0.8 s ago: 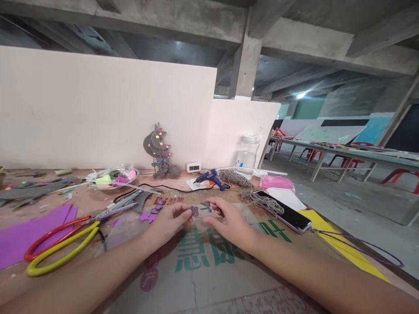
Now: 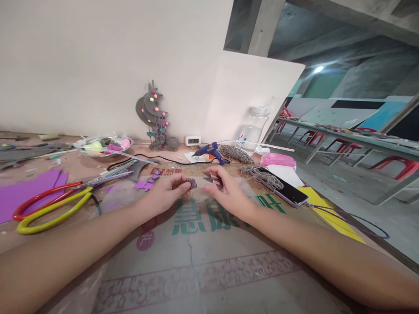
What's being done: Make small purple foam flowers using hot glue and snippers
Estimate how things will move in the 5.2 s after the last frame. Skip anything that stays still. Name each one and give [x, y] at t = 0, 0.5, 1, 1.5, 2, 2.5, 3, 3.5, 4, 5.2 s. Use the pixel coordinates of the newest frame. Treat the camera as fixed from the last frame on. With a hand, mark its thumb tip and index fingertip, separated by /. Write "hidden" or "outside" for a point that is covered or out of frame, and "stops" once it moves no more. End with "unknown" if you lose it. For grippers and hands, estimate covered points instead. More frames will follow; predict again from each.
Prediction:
small thread snippers: [213, 180] [203, 180] [202, 181] [202, 181] [202, 179] [202, 181] [202, 180] [201, 180] [207, 183] [208, 185]
right hand: [207, 185]/[205, 175] [206, 182]/[201, 177] [205, 184]/[201, 179] [205, 184]/[201, 180] [206, 182]/[202, 177] [204, 185]/[200, 178] [205, 185]/[201, 179] [205, 184]/[201, 179] [203, 187]/[204, 184] [201, 190]/[195, 184]

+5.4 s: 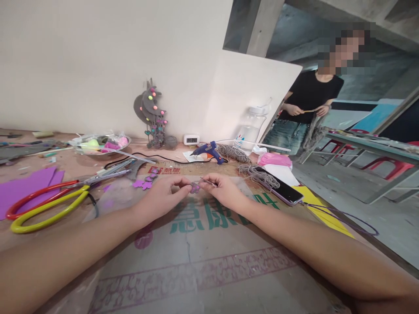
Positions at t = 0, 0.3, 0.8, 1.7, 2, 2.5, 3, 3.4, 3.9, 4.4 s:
small thread snippers: [209, 181] [213, 174] [209, 179] [202, 177] [199, 180] stops
purple foam flower with gray backing: [194, 188] [190, 184] [191, 185] [187, 182] stops
left hand: [191, 187]/[191, 193] [188, 183]/[188, 189] [188, 183]/[188, 189] [190, 182]/[181, 191] stops
right hand: [201, 184]/[201, 188] [205, 176]/[206, 169] [204, 183]/[200, 175] [209, 180]/[200, 172] [207, 184]/[199, 174] stops

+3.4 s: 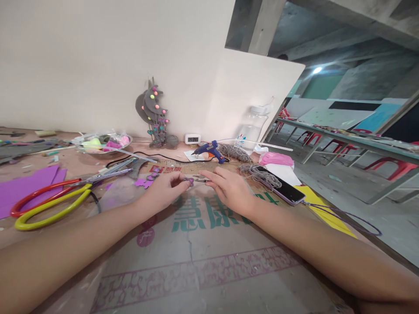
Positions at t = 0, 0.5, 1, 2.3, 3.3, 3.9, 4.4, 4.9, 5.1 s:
purple foam flower with gray backing: [190, 181] [190, 182] [190, 182] [189, 181] [157, 173] [159, 169] stops
left hand: [191, 181]/[184, 190] [191, 183]/[183, 191] [190, 183]/[185, 190] [190, 182]/[187, 190] [155, 170]/[155, 175] [139, 181]/[146, 177] unknown

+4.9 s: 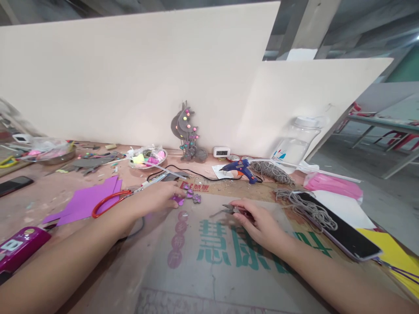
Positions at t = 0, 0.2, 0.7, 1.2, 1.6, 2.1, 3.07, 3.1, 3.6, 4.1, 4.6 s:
small thread snippers: [236, 209] [236, 209] [238, 205] [245, 195] [233, 195] [229, 203] stops
purple foam flower: [179, 202] [180, 202] [193, 203] [207, 203] [204, 206] [219, 209] [223, 211] [222, 210] [218, 204] [216, 201] [217, 199]
blue hot glue gun: [240, 167] [240, 167] [240, 167] [240, 167] [240, 167] [240, 167] [240, 167] [240, 167] [240, 167] [241, 168] [260, 175]
right hand: [236, 214]/[230, 205] [237, 213]/[231, 205] [241, 209]/[233, 200] [249, 197]/[242, 186] [235, 194]/[232, 190] [226, 221]/[224, 220] [228, 211]/[227, 218] [227, 211]/[227, 217] [255, 180]/[256, 174] [241, 174]/[243, 169] [252, 183]/[254, 191]

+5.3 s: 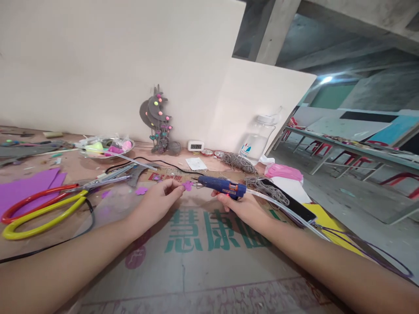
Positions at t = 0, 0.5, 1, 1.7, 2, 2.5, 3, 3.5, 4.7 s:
blue hot glue gun: [224, 186] [218, 182] [213, 184] [212, 183] [212, 183] [211, 182] [247, 159] [231, 187] [218, 155]
bundle of gray twine: [238, 162] [238, 162] [238, 162] [230, 158] [232, 159] [238, 162] stops
right hand: [218, 194]/[217, 197] [224, 189]/[217, 188] [221, 187]/[215, 186] [234, 149]/[231, 152] [222, 162]/[220, 152] [213, 195]/[209, 187] [242, 165]/[235, 171] [221, 192]/[219, 199] [215, 157]/[213, 162]

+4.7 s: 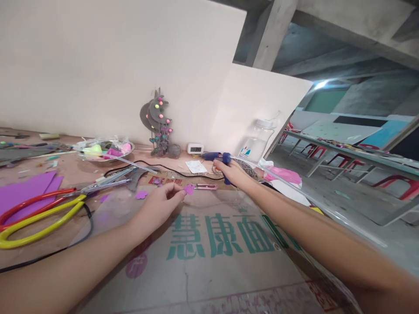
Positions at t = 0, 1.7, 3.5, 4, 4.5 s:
purple foam flower: [189, 189] [190, 194] [190, 195] [191, 196] [198, 219]
blue hot glue gun: [219, 159] [207, 163] stops
left hand: [187, 193]/[183, 200] [192, 195]/[185, 204] [192, 198]/[186, 207] [192, 198]/[186, 208] [193, 202]/[191, 201]
right hand: [216, 161]/[214, 166] [224, 170]/[224, 166] [230, 169]/[230, 168] [227, 171]/[226, 169] [229, 178]/[231, 179]

